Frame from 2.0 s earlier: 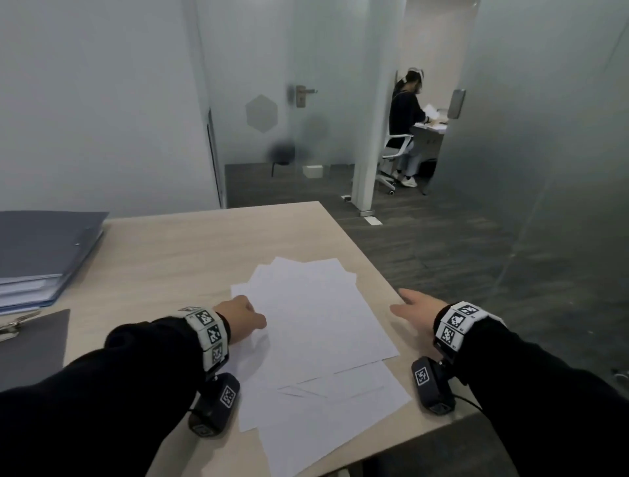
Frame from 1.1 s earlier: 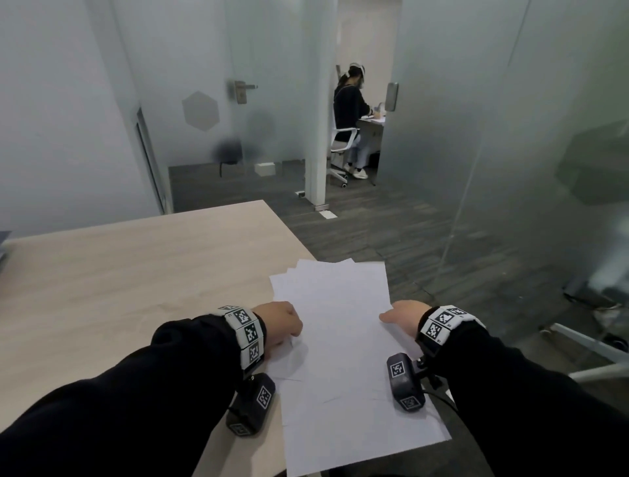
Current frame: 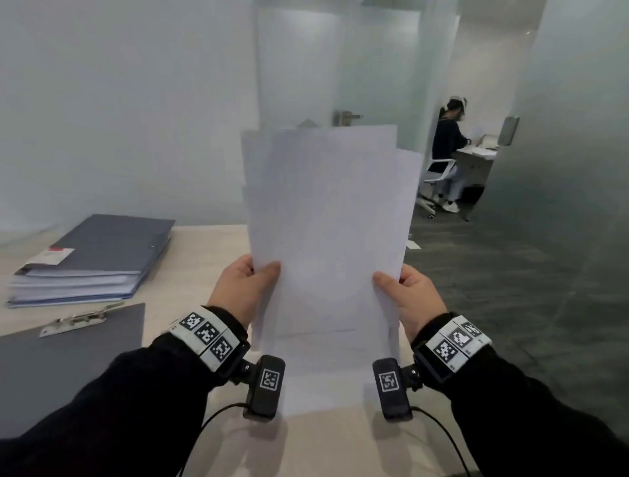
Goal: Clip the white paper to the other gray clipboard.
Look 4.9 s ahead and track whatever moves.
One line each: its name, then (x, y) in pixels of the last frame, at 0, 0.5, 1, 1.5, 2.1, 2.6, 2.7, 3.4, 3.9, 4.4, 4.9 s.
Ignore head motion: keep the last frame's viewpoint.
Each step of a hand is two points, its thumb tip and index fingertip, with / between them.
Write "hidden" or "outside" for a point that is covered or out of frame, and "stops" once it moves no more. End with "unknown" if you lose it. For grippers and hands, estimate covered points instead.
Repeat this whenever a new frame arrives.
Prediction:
white paper sheets: (327, 261) (312, 275) (320, 280) (320, 294) (287, 292) (246, 301) (251, 300) (276, 335) (242, 342) (241, 342) (231, 361)
gray clipboard folder: (59, 364) (59, 364) (59, 364) (59, 364) (59, 364) outside outside (161, 401) (163, 392) (173, 397) (173, 397)
left hand: (275, 264)/(278, 262) (268, 282)/(264, 262) (268, 325)/(274, 316) (271, 334)/(278, 328) (146, 354)/(153, 349) (57, 451)/(55, 407) (84, 455)/(87, 407) (155, 327)/(164, 324) (156, 319)/(151, 323) (150, 312)/(137, 334) (138, 329)/(135, 331)
right hand: (376, 275)/(372, 272) (357, 289)/(354, 269) (343, 332)/(341, 323) (342, 333)/(338, 330) (310, 338)/(306, 338) (273, 343)/(269, 339) (276, 344)/(272, 338) (318, 352)/(321, 347) (285, 362)/(281, 348) (282, 359)/(284, 344) (282, 345)/(278, 336)

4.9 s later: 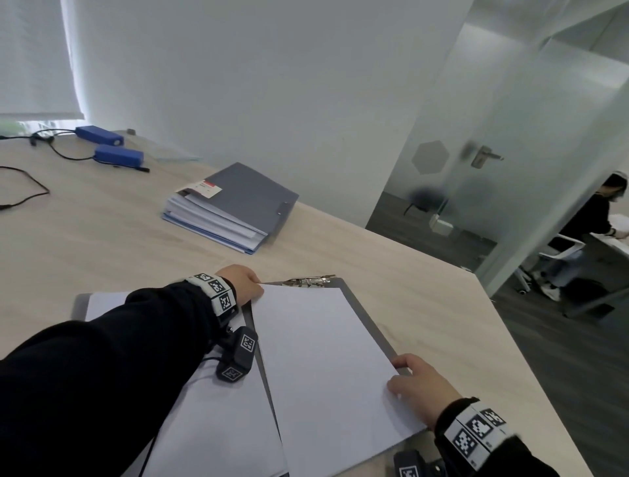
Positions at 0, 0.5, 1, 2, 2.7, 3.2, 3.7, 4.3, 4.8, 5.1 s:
left hand: (256, 291)/(256, 294) (254, 292)/(264, 288) (250, 300)/(262, 279) (250, 300)/(265, 284) (254, 304)/(265, 287) (254, 303)/(264, 286) (268, 298)/(270, 290) (262, 305)/(265, 284) stops
right hand: (390, 384)/(384, 370) (412, 364)/(415, 339) (412, 414)/(392, 370) (409, 419)/(393, 364) (415, 416)/(396, 364) (404, 424)/(393, 355) (402, 419)/(389, 354) (341, 266)/(339, 268) (334, 253)/(331, 253) (315, 268)/(301, 257)

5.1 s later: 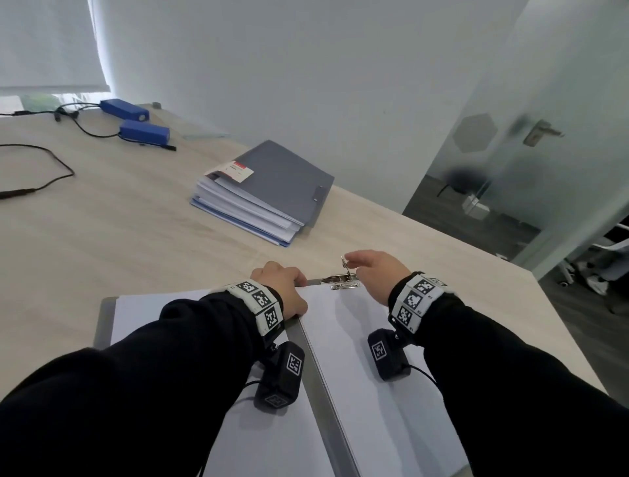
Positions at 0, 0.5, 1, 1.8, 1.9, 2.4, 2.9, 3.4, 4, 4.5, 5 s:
white paper sheets: (369, 374) (369, 374) (369, 374) (369, 374) (369, 371) (426, 387) (465, 434) (465, 434) hidden hidden hidden
gray clipboard folder: (314, 384) (314, 384) (314, 384) (314, 384) (312, 382) (350, 372) (360, 364) (383, 384) (453, 407) (444, 397) (391, 329)
left hand: (299, 307)/(304, 283) (299, 307)/(304, 284) (298, 306)/(305, 283) (312, 286)/(306, 273) (325, 286)/(320, 272) (403, 363)/(410, 346) (271, 329)/(249, 310) (336, 260)/(362, 230) (457, 455)/(420, 392) (455, 441)/(426, 407) (363, 405)/(356, 331)
right hand: (361, 269)/(344, 256) (357, 289)/(327, 270) (350, 297)/(322, 273) (423, 417)/(407, 376) (417, 461)/(395, 398) outside/(411, 422) (502, 440)/(513, 410) (535, 437)/(536, 445) (619, 447)/(569, 464) (558, 459)/(544, 468) (470, 401)/(453, 388)

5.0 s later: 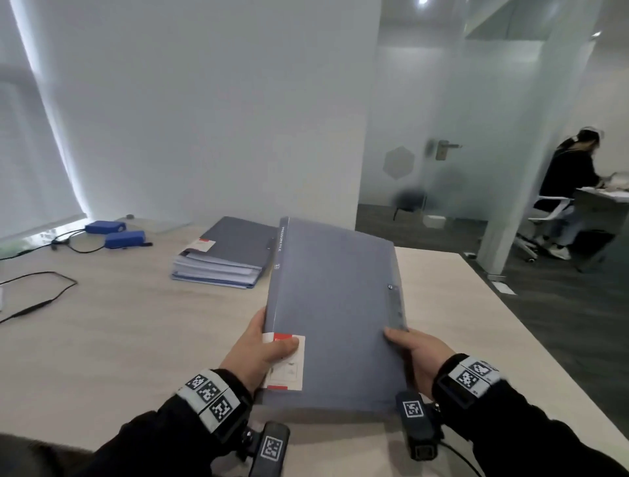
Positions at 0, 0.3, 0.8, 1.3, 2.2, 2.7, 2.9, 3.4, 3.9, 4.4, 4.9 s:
gray clipboard folder: (334, 315) (288, 326) (255, 288) (255, 238) (246, 256) (256, 265) (262, 271) (317, 241) (324, 270) (317, 269) (315, 273)
stack of gray and blue folders: (226, 253) (226, 253) (226, 253) (226, 253) (226, 253) (236, 250) (214, 213) (291, 157) (306, 198) (299, 193) (303, 200)
left hand: (298, 347)/(290, 310) (246, 351)/(231, 336) (195, 316)/(193, 306) (209, 240)/(211, 238) (210, 248)/(199, 260) (226, 259)/(221, 268) (230, 263)/(223, 274) (260, 227)/(256, 243) (271, 273)/(264, 256) (267, 247)/(259, 249) (276, 264)/(265, 251)
right hand: (382, 336)/(375, 335) (330, 336)/(330, 330) (291, 311)/(287, 304) (273, 249)/(275, 247) (257, 259)/(275, 265) (276, 261)/(279, 267) (286, 258)/(288, 266) (317, 240)/(324, 245) (337, 265)/(340, 249) (326, 249)/(332, 259) (328, 272)/(332, 260)

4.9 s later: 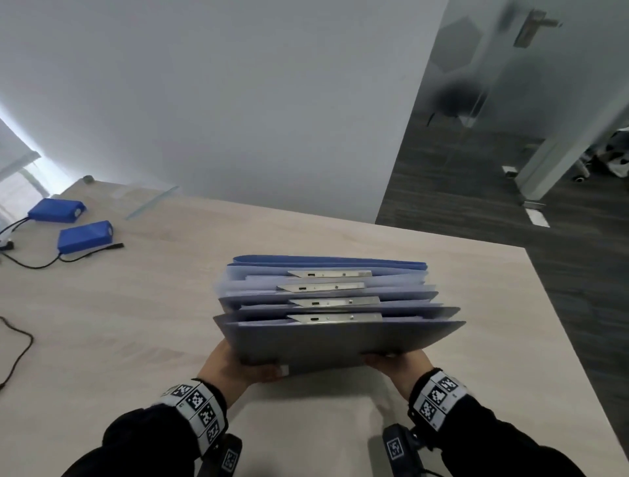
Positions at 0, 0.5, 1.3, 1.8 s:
gray clipboard folder: (339, 337) (402, 353) (410, 285) (411, 284)
stack of gray and blue folders: (329, 285) (335, 309) (397, 351) (397, 351)
left hand: (287, 375)/(270, 339) (370, 356)/(347, 346) (391, 280)/(370, 279) (379, 297)/(359, 269)
right hand: (360, 361)/(367, 341) (437, 383)/(431, 378) (446, 287)/(452, 301) (453, 304)/(458, 301)

